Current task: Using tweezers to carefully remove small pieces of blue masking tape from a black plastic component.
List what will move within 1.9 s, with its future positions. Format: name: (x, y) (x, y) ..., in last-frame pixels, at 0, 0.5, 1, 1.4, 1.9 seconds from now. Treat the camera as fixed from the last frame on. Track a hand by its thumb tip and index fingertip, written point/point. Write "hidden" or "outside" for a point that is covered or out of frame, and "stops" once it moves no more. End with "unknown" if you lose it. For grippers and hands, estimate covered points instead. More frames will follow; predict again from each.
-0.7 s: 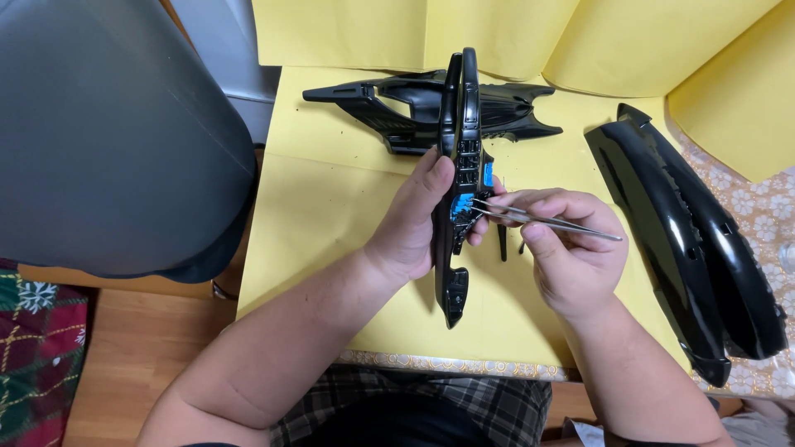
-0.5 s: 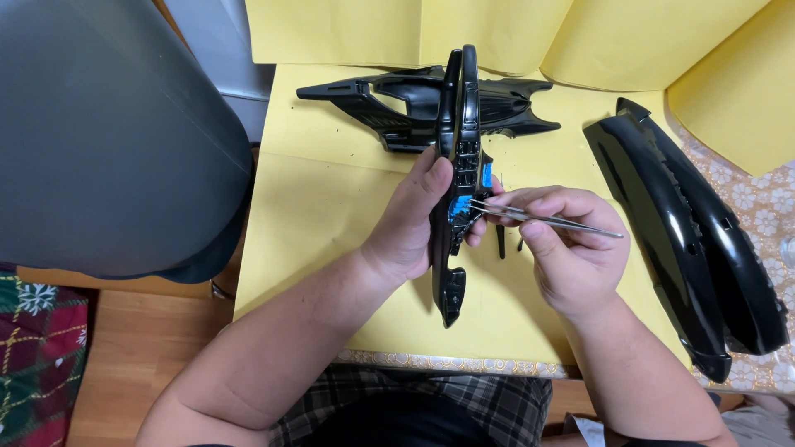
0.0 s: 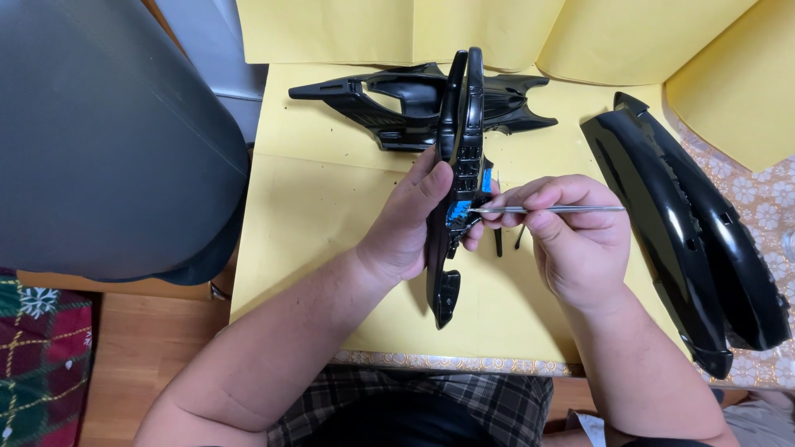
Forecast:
silver metal tweezers: (547, 209) (548, 207) (546, 244) (516, 263) (568, 240)
right hand: (531, 216)/(535, 208) (534, 213)/(538, 203) (528, 240)/(521, 238) (509, 249)/(511, 248) (549, 237)/(539, 220)

